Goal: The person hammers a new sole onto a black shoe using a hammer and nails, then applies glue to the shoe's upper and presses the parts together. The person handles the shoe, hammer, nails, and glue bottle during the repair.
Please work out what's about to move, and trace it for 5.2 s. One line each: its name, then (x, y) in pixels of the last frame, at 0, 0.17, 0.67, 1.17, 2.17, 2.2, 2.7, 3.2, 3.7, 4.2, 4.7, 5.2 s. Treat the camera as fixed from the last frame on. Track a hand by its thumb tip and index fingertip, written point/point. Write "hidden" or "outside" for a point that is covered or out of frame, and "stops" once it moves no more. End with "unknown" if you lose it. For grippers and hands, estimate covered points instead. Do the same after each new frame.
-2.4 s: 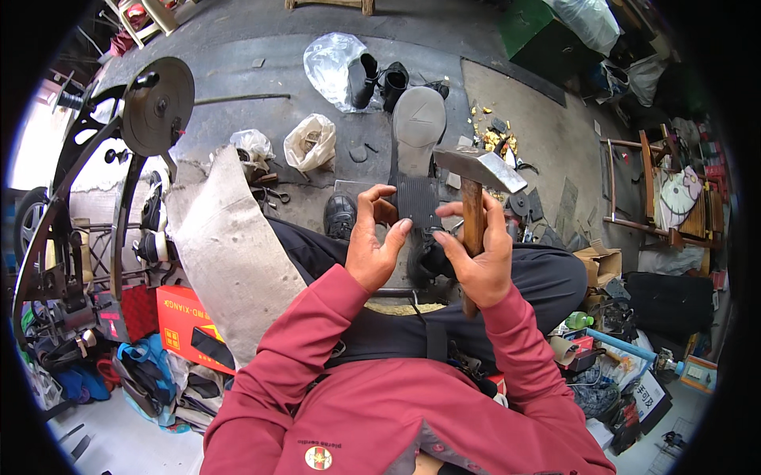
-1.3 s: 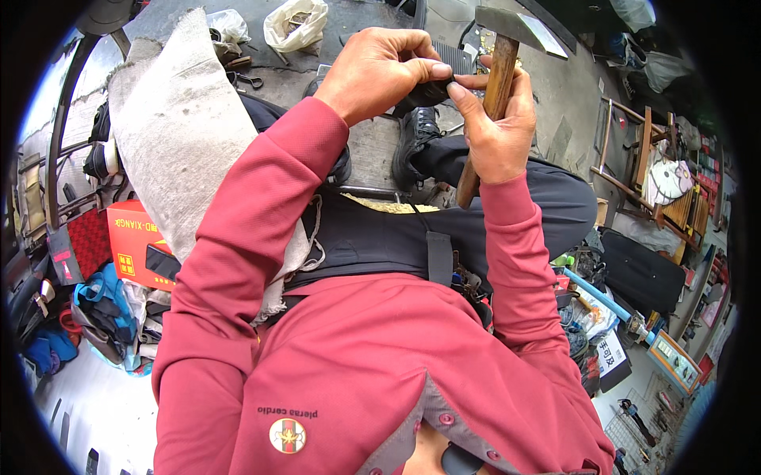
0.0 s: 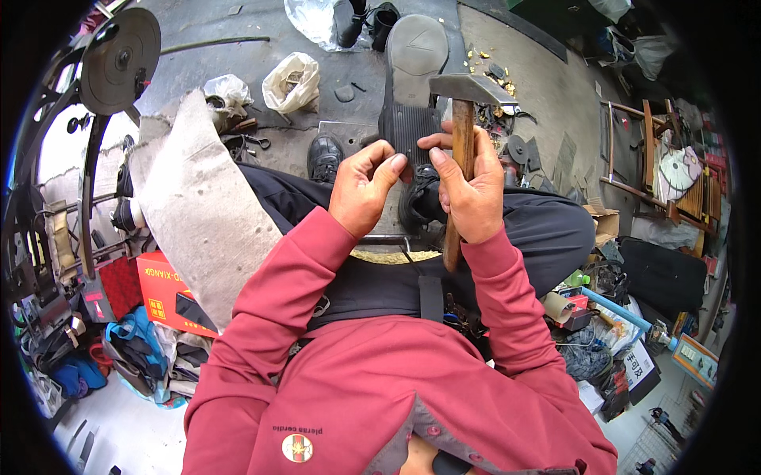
wooden-handled hammer: (463, 140) (460, 134) (441, 121) (442, 118) (449, 166) (453, 166) (466, 175) (444, 178) (472, 161) (465, 163) (460, 165) (482, 165)
left hand: (405, 158)/(399, 175) (404, 159)/(395, 175) (408, 159)/(395, 171) (414, 153)/(399, 173) (416, 150)/(406, 171) (415, 150)/(405, 171) (415, 154)/(413, 161) (416, 158)/(407, 166) (410, 165)/(412, 154) (410, 163)/(403, 164) (411, 164)/(410, 157) (414, 163)/(400, 165)
right hand: (435, 150)/(447, 127) (428, 144)/(442, 120) (406, 140)/(430, 118) (428, 130)/(432, 124) (454, 197)/(453, 131) (457, 196)/(458, 130) (458, 198)/(463, 131) (449, 203)/(447, 141) (469, 188)/(476, 120) (461, 197)/(462, 129) (461, 192)/(465, 129) (464, 190)/(473, 124)

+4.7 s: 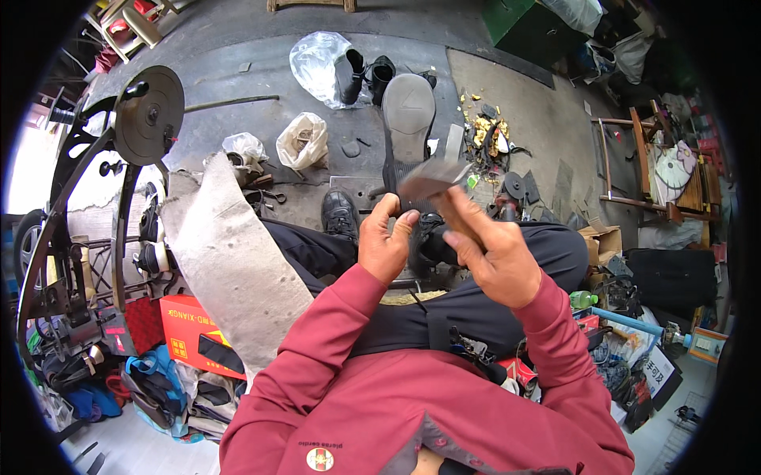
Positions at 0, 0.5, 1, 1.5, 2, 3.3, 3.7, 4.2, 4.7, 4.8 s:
wooden-handled hammer: (451, 213) (470, 210) (443, 220) (444, 219) (446, 217) (444, 222) (446, 223) (459, 206) (453, 200) (451, 200)
left hand: (412, 213)/(412, 207) (416, 213)/(403, 216) (416, 213)/(402, 213) (414, 213)/(397, 212) (414, 216)/(389, 167) stops
right hand: (454, 235)/(453, 181) (456, 233)/(459, 175) (447, 245)/(444, 188) (446, 244)/(444, 188) (444, 240)/(446, 210) (439, 229)/(451, 216) (440, 227)/(450, 216) (451, 220)/(461, 211) (435, 194)/(437, 192) (430, 197)/(434, 191)

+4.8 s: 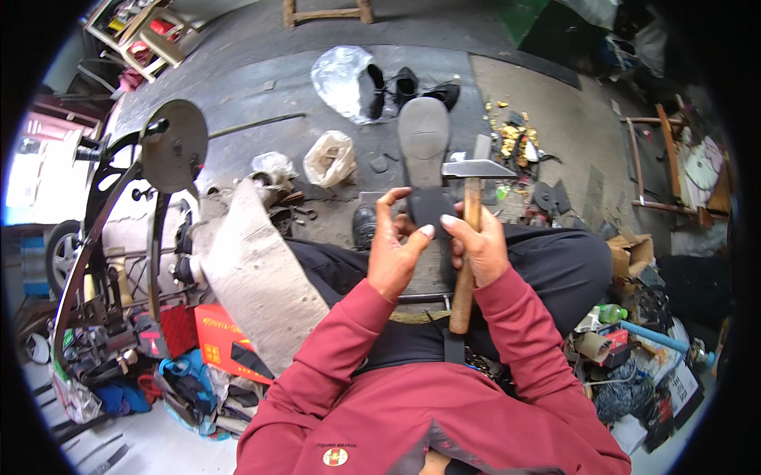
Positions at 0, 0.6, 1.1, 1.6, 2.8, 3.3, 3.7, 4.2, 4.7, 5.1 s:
wooden-handled hammer: (471, 220) (469, 222) (468, 229) (468, 231) (458, 222) (474, 224) (512, 234) (540, 214) (476, 231) (468, 232)
black ankle boot with gray sole: (426, 166) (430, 164) (429, 160) (430, 162) (426, 165) (432, 164) (446, 165) (446, 165) (427, 165) (427, 166)
metal nail punch: hidden hidden hidden (322, 205) (413, 214) (396, 207) (402, 207) (422, 214) (388, 198) (388, 200)
left hand: (429, 231)/(406, 192) (399, 205)/(402, 192) (330, 209)/(322, 214) (329, 207)/(323, 209) (417, 218)/(421, 203) (405, 210)/(414, 204) (409, 211)/(418, 207) (418, 221)/(429, 213) (393, 197)/(399, 195) (397, 200)/(405, 197)
right hand: (449, 218)/(455, 211) (453, 223)/(456, 213) (458, 241)/(450, 230) (455, 245)/(448, 231) (442, 218)/(440, 210) (455, 222)/(455, 211) (500, 238)/(492, 221) (507, 229)/(507, 193) (456, 216)/(457, 210) (448, 222)/(451, 212)

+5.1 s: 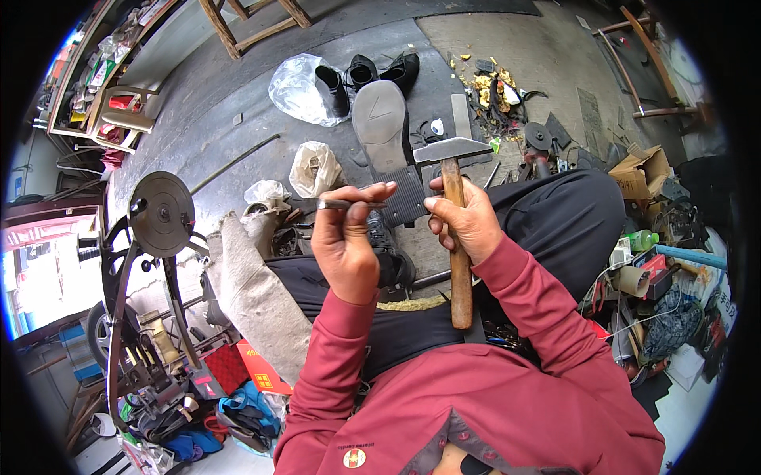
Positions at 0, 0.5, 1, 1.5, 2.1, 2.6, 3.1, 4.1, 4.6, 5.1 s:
wooden-handled hammer: (454, 204) (477, 198) (546, 142) (488, 188) (450, 201) (450, 199) (458, 194) (463, 180) (447, 189) (449, 189)
metal nail punch: (350, 204) (394, 193) (405, 196) (390, 190) (343, 172) (375, 158) (378, 158) (376, 156) (339, 183) (351, 175)
left hand: (358, 201)/(366, 195) (402, 198)/(411, 191) (408, 200)/(415, 192) (398, 195)/(406, 189) (348, 169)/(356, 164) (385, 156)/(393, 159) (387, 157)/(393, 156) (386, 158)/(394, 155) (341, 180)/(352, 177) (362, 173)/(370, 170)
right hand: (428, 201)/(432, 188) (452, 196)/(450, 188) (525, 172)/(508, 152) (464, 184)/(464, 181) (421, 198)/(426, 185) (419, 199)/(424, 185) (423, 198)/(430, 181) (428, 176)/(434, 169) (420, 189)/(428, 179) (423, 190)/(430, 180)

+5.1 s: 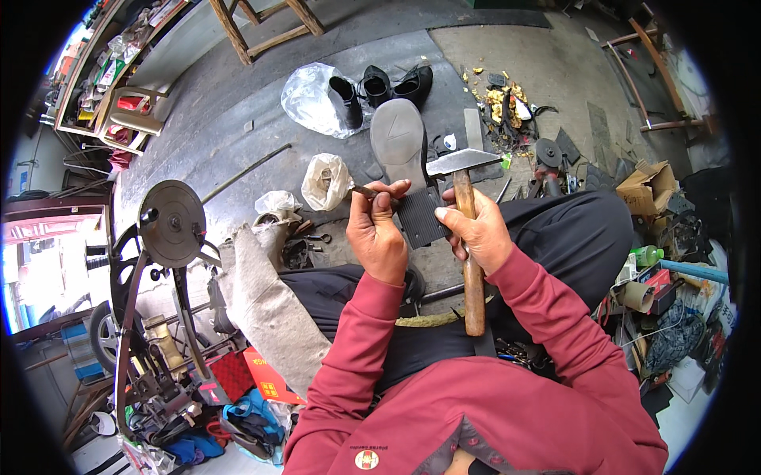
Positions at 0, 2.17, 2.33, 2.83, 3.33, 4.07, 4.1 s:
wooden-handled hammer: (467, 211) (492, 208) stops
metal nail punch: (370, 194) (356, 205) (359, 204) hidden hidden hidden hidden
left hand: (381, 192)/(389, 189) (361, 199)/(359, 199) (363, 197)/(360, 196) (334, 220)/(339, 226) (325, 227)/(322, 226) (333, 213)/(329, 213) (332, 208)/(327, 209)
right hand: (440, 210)/(446, 199) (494, 209)/(509, 205) (492, 200)/(503, 193) (489, 223)/(495, 209) (473, 226)/(477, 212) (472, 202)/(472, 187) (473, 196)/(472, 182)

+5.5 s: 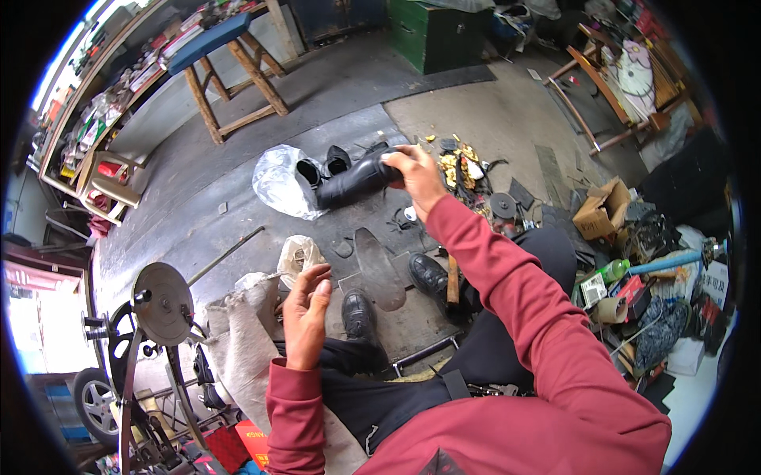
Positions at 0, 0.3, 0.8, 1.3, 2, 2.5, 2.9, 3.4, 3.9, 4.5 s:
black ankle boot with gray sole: (359, 180) (343, 196) (324, 269) (325, 286) (327, 291) (323, 295) (326, 295) (330, 296) (332, 304) (337, 296)
small white glue bottle: (410, 214) (410, 214) (410, 214) (410, 214) (410, 214) (410, 214) (410, 214) (410, 214) (414, 210) (389, 168)
left hand: (329, 285)/(326, 266) (331, 277)/(293, 247) (324, 291)/(322, 281) (331, 290)/(334, 274) (327, 291)/(333, 275) (371, 310)/(366, 287) (369, 306)/(360, 289) (364, 310)/(357, 296) (386, 321)/(386, 307) (383, 307)/(375, 299)
right hand: (382, 157)/(389, 151) (390, 183)/(386, 162) (389, 224)/(344, 241) (369, 285)/(352, 247) (353, 325)/(353, 244) (371, 296)/(357, 266) (393, 258)/(376, 245) (417, 233)/(429, 215) (420, 218)/(425, 211) (415, 177)/(409, 161)

